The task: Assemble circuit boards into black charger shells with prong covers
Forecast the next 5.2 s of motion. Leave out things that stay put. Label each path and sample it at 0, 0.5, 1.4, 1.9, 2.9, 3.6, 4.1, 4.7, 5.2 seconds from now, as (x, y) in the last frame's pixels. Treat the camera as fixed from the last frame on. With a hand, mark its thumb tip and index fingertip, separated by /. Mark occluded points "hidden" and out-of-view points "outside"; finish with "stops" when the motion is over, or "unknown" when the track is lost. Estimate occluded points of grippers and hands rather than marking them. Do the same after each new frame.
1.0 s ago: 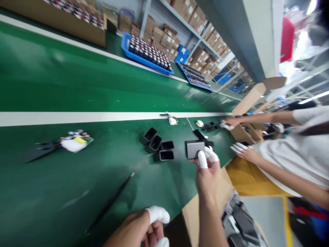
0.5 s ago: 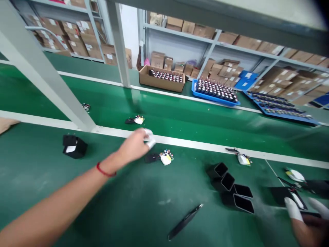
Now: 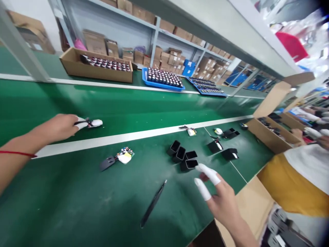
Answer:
circuit board with prong cover: (114, 157) (181, 193) (235, 195) (181, 188) (154, 198) (153, 198) (153, 199) (155, 200) (154, 195)
black charger shell: (190, 165) (190, 165) (187, 164) (139, 179) (148, 198) (148, 197) (148, 199) (151, 201) (151, 195)
right hand: (198, 180)/(198, 164) (165, 209)/(165, 177) (254, 195)/(228, 184) (195, 185)/(184, 167) (155, 224)/(178, 167) (154, 223)/(171, 173) (151, 228)/(168, 169) (154, 203)/(153, 179) (156, 188)/(146, 183)

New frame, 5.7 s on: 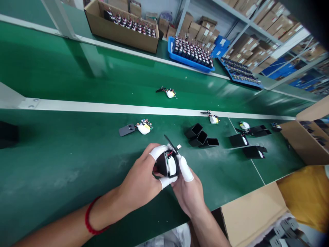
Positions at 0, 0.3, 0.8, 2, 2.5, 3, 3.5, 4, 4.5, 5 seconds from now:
circuit board with prong cover: (172, 165) (171, 166) (187, 171) (251, 160) stops
black charger shell: (165, 165) (164, 167) (181, 171) hidden (245, 158) stops
circuit board with prong cover: (144, 127) (144, 127) (144, 127) (144, 127) (144, 127) (144, 127) (141, 128) (174, 125) (213, 153) (215, 170)
black charger shell: (194, 131) (194, 131) (194, 131) (194, 131) (194, 131) (195, 131) (183, 203) (165, 158) (168, 155) (177, 162)
left hand: (170, 173)/(171, 153) (170, 174)/(172, 154) (170, 171)/(180, 159) (144, 130)/(141, 116) (164, 138)/(164, 124) (188, 138)/(195, 136) (170, 240)/(203, 189) (165, 178)/(176, 148) (185, 173)/(170, 159) (186, 182)/(188, 147)
right hand: (177, 158)/(166, 153) (174, 167)/(166, 156) (182, 176)/(184, 166) (224, 130)/(222, 122) (209, 138)/(206, 132) (208, 140)/(205, 134) (151, 136)/(140, 130) (168, 129)/(165, 118) (233, 151)/(219, 130) (236, 187)/(258, 149)

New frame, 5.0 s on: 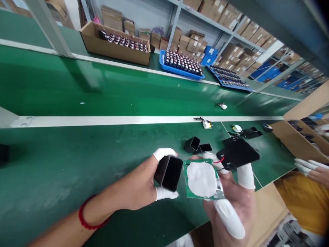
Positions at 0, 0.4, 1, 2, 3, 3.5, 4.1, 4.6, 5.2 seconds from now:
circuit board with prong cover: (202, 179) (183, 179) hidden (174, 174) (172, 175) (175, 176) (174, 175) (174, 174) (178, 177)
left hand: (178, 193)/(179, 157) (178, 185)/(181, 160) (170, 184)/(181, 160) (175, 182)/(178, 158) (172, 183)/(178, 156) (175, 186)/(181, 161) (174, 183)/(178, 160) (173, 182)/(180, 159) (170, 180)/(174, 159)
right hand: (220, 196)/(239, 157) (196, 200)/(211, 159) unknown

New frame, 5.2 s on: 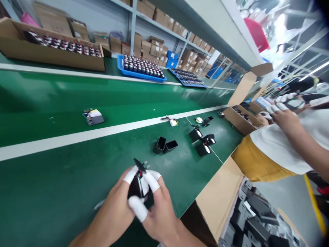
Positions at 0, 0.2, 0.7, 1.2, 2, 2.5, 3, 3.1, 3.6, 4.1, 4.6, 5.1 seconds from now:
circuit board with prong cover: (143, 187) (161, 176) (196, 147) stops
black charger shell: (137, 188) (156, 177) (193, 149) stops
circuit board with prong cover: (94, 117) (94, 117) (94, 117) (94, 117) (94, 117) (137, 95) (113, 137) (118, 147) (127, 172) (128, 175) (154, 176) (155, 187)
black charger shell: (171, 145) (171, 145) (171, 145) (170, 148) (125, 175) (119, 176) (111, 178) (109, 179) (128, 193) (108, 190) (122, 189) (131, 185)
left hand: (138, 193)/(140, 168) (145, 202)/(145, 167) (130, 213)/(136, 195) (130, 201)/(135, 191) (128, 187)/(125, 160) unknown
right hand: (134, 202)/(142, 171) (163, 178)/(161, 164) (191, 148)/(196, 143) (177, 152)/(169, 140) (139, 117)/(141, 114) (141, 106)/(145, 105) (135, 157)/(125, 136) (139, 166)/(134, 136) (153, 171)/(145, 157) (159, 170)/(168, 142) (173, 187)/(175, 149) (158, 208)/(179, 158)

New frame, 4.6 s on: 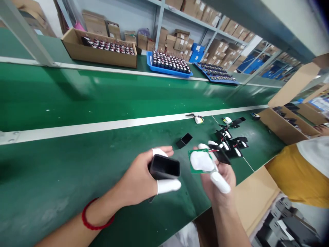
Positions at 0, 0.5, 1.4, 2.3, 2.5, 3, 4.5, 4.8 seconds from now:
circuit board with prong cover: (202, 161) (194, 169) (176, 170) (173, 168) (174, 164) (171, 166) hidden hidden
black charger shell: (165, 168) (168, 169) (165, 173) (169, 174) (170, 169) (169, 168) (184, 176) (183, 175)
left hand: (181, 185)/(175, 165) (179, 184)/(177, 154) (172, 179)/(181, 159) (172, 174)/(174, 150) (176, 176)/(174, 150) (178, 177)/(173, 149) (176, 183)/(184, 161) (177, 181)/(182, 159)
right hand: (211, 177)/(209, 143) (201, 190)/(222, 150) (176, 196)/(203, 152) (174, 168)/(171, 156) (180, 163)/(171, 162) (183, 162)/(172, 159) unknown

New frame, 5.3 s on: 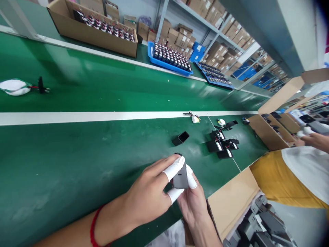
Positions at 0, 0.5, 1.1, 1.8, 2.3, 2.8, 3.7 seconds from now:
black charger shell: (180, 174) (164, 160) (156, 161) (163, 171) (164, 169) (165, 171) (182, 166)
black tweezers: hidden hidden (167, 174) (203, 207) (216, 206) (189, 178) (204, 183)
left hand: (174, 182)/(184, 160) (175, 169)/(166, 146) (155, 169)/(163, 147) (157, 182)/(170, 160) (159, 177)/(171, 156) (170, 177)/(172, 157) (178, 160)/(176, 154)
right hand: (187, 171)/(184, 164) (185, 167)/(176, 162) (169, 181)/(164, 185) (180, 201)/(191, 196) (204, 200)/(212, 197) (173, 176)/(171, 192) (189, 174)/(186, 159)

